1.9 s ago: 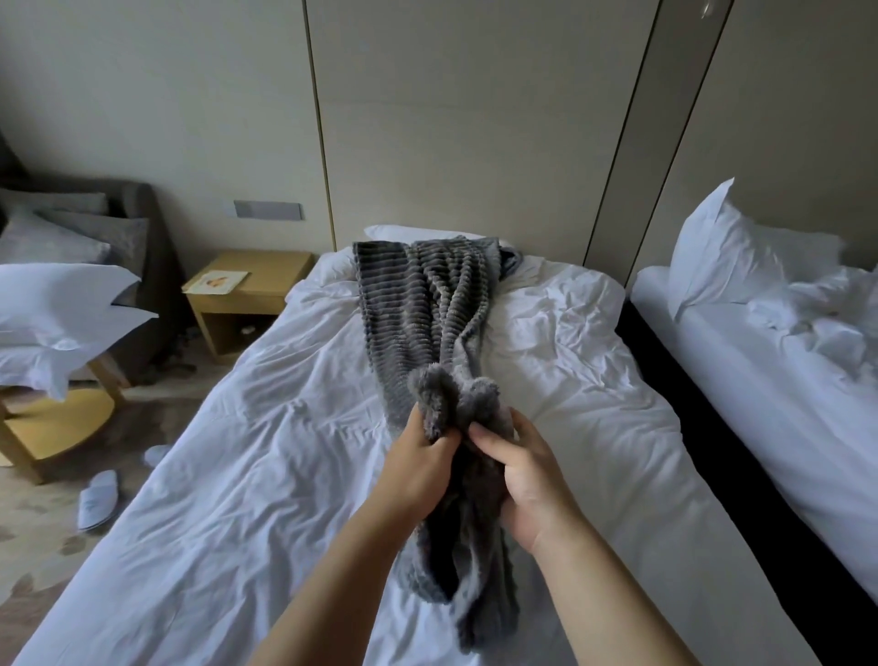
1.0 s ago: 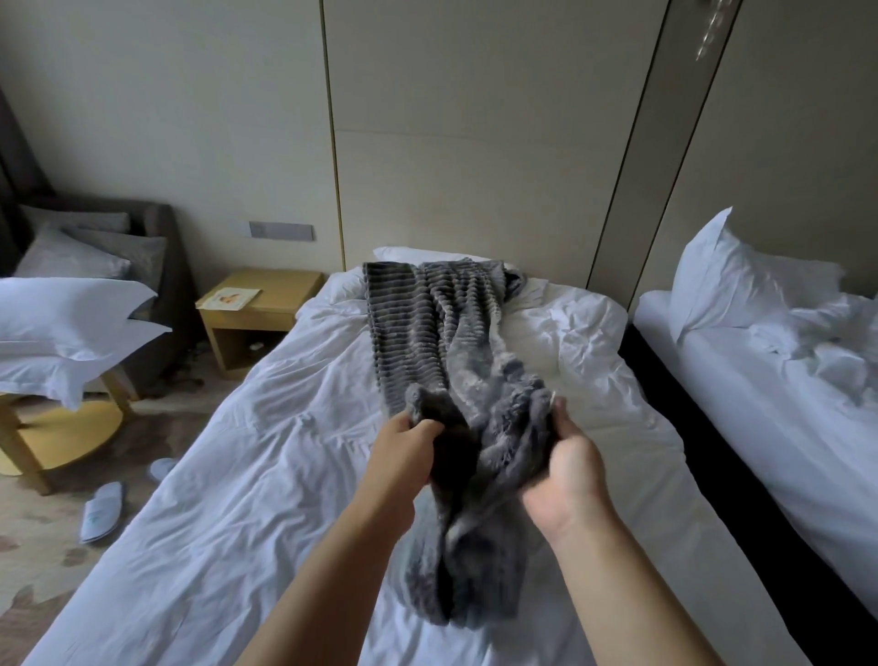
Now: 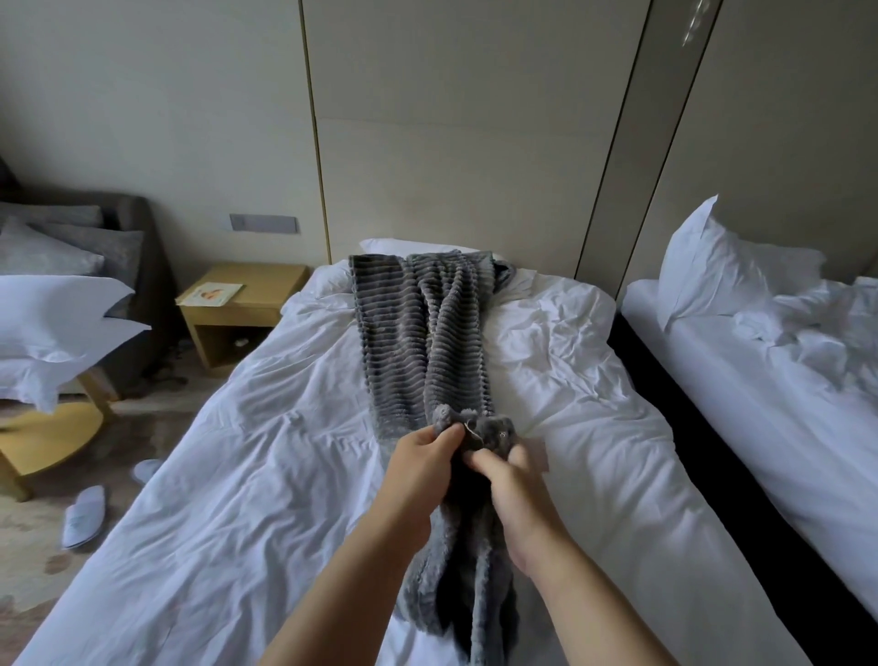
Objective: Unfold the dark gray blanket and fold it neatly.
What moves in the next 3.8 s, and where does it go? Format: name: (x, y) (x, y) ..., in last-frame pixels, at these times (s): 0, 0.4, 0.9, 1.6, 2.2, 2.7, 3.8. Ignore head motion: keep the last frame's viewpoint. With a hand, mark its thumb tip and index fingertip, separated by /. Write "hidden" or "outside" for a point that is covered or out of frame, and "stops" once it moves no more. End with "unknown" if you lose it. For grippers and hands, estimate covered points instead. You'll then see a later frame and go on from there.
dark gray ribbed blanket: (431, 391) (440, 415) (423, 401) (433, 401) (427, 406) (410, 424) (414, 437)
left hand: (462, 427)/(478, 444) (415, 421)/(422, 437) (444, 428)/(462, 440) (434, 445)/(458, 455) (429, 446)/(452, 460) (172, 427)/(215, 429) (226, 633)/(230, 607)
right hand: (459, 456)/(464, 439) (629, 382)/(613, 386) (488, 401)/(493, 416) (452, 446)/(441, 445) (436, 472)/(436, 435) (602, 549)/(604, 545) (596, 614)/(600, 609)

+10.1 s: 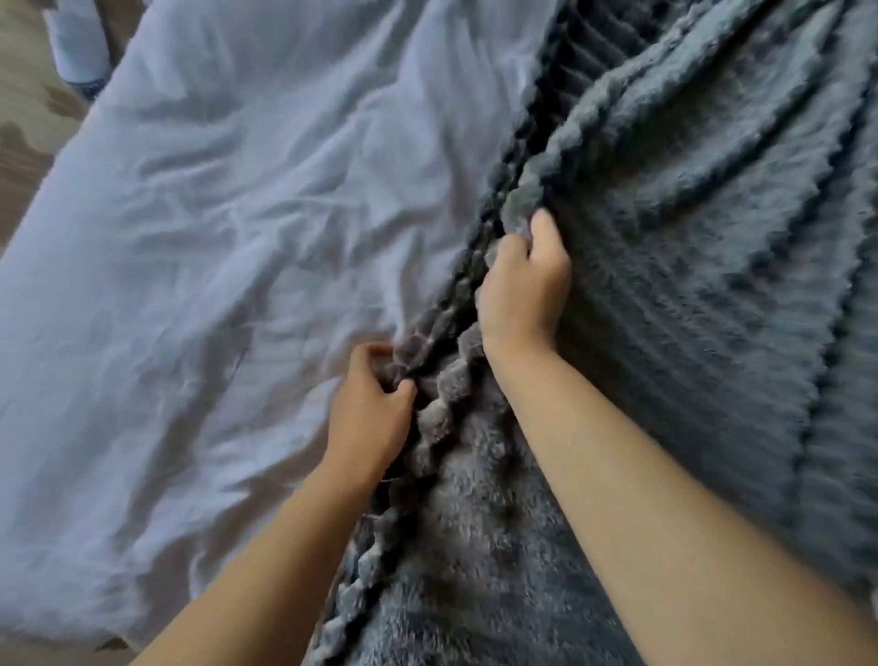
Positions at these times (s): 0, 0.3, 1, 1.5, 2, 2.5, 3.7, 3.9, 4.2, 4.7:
dark gray ribbed blanket: (658, 316) (728, 287) (765, 356) outside outside (793, 420) (740, 222) (748, 136) (673, 189) (755, 219)
left hand: (406, 375)/(395, 347) (457, 324)/(455, 332) (561, 286)/(563, 308) outside outside (497, 502)/(505, 452) (616, 251)/(577, 235) (607, 207)/(608, 221) (506, 160)/(494, 160) (599, 161)/(595, 172)
right hand: (514, 243)/(515, 208) (508, 285)/(499, 273) outside/(869, 470) outside outside outside/(853, 645) (757, 137)/(772, 133) outside (630, 40)/(627, 21) (854, 341)/(851, 357)

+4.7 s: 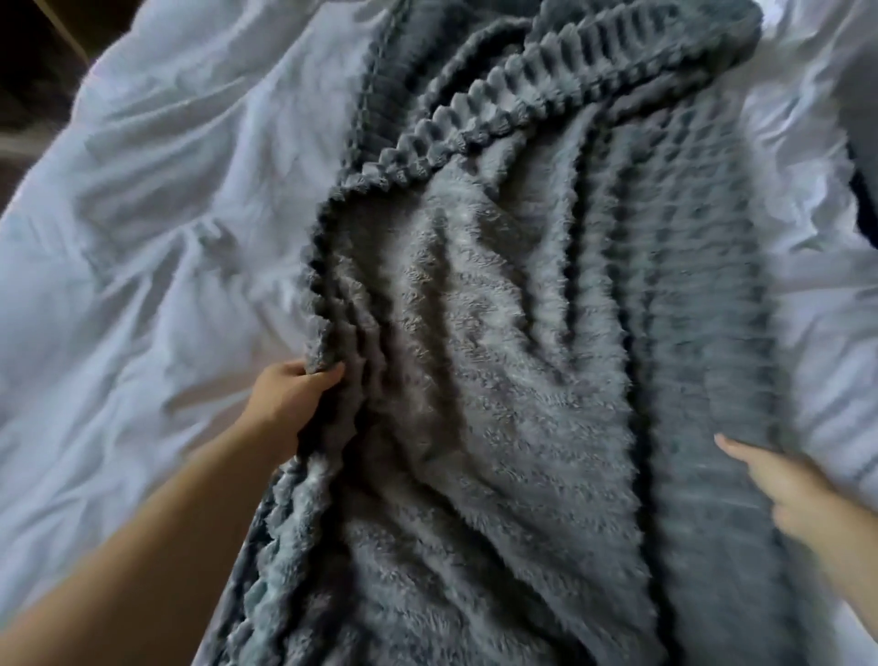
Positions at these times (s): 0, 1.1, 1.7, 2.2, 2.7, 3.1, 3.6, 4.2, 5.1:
dark gray ribbed blanket: (535, 357) outside (601, 618) (574, 462) (598, 426) hidden hidden hidden hidden
left hand: (347, 368)/(343, 382) outside (331, 655)/(335, 593) (394, 326)/(365, 326) (496, 288)/(519, 253) unknown
right hand: (699, 436)/(716, 443) outside outside (662, 371)/(643, 375) (639, 342)/(641, 322) unknown

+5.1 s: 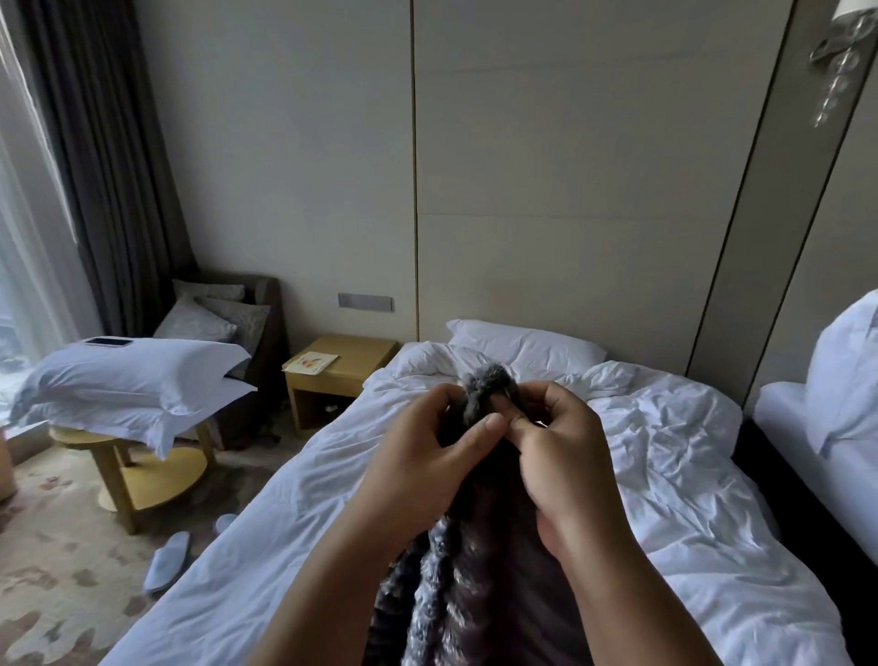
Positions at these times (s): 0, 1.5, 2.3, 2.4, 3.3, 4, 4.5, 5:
dark gray ribbed blanket: (480, 556) (389, 391) (413, 404) (399, 411) (536, 417) outside (481, 609) (485, 489)
left hand: (505, 416)/(494, 424) (341, 217)/(343, 212) (413, 264)/(435, 247) (399, 259)/(422, 239) (333, 258)/(324, 269) outside (443, 505)/(446, 513) (421, 433)/(417, 445)
right hand: (486, 395)/(491, 392) (492, 476)/(470, 467) (456, 362)/(452, 350) (469, 420)/(465, 408) (768, 301)/(753, 293) outside (571, 583)/(575, 593) (568, 444)/(571, 452)

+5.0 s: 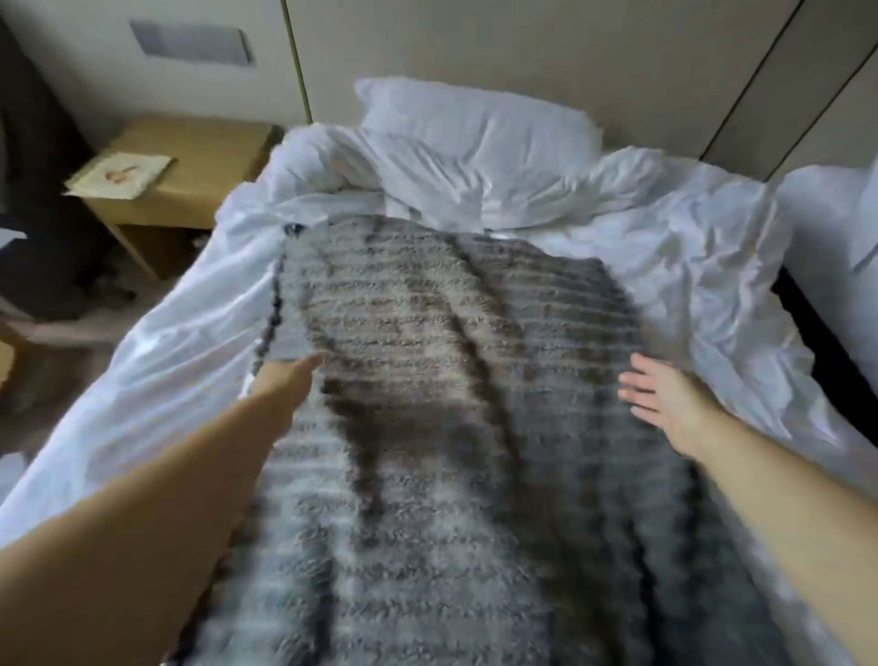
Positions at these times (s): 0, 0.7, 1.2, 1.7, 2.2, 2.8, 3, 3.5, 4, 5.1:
dark gray ribbed blanket: (466, 460) (434, 487) (460, 620) outside outside outside outside outside outside hidden
left hand: (320, 350)/(317, 376) (228, 503)/(208, 535) outside (234, 665)/(229, 657) outside outside outside outside outside unknown
right hand: (629, 355)/(623, 360) (433, 529)/(448, 501) outside outside outside outside outside outside outside unknown

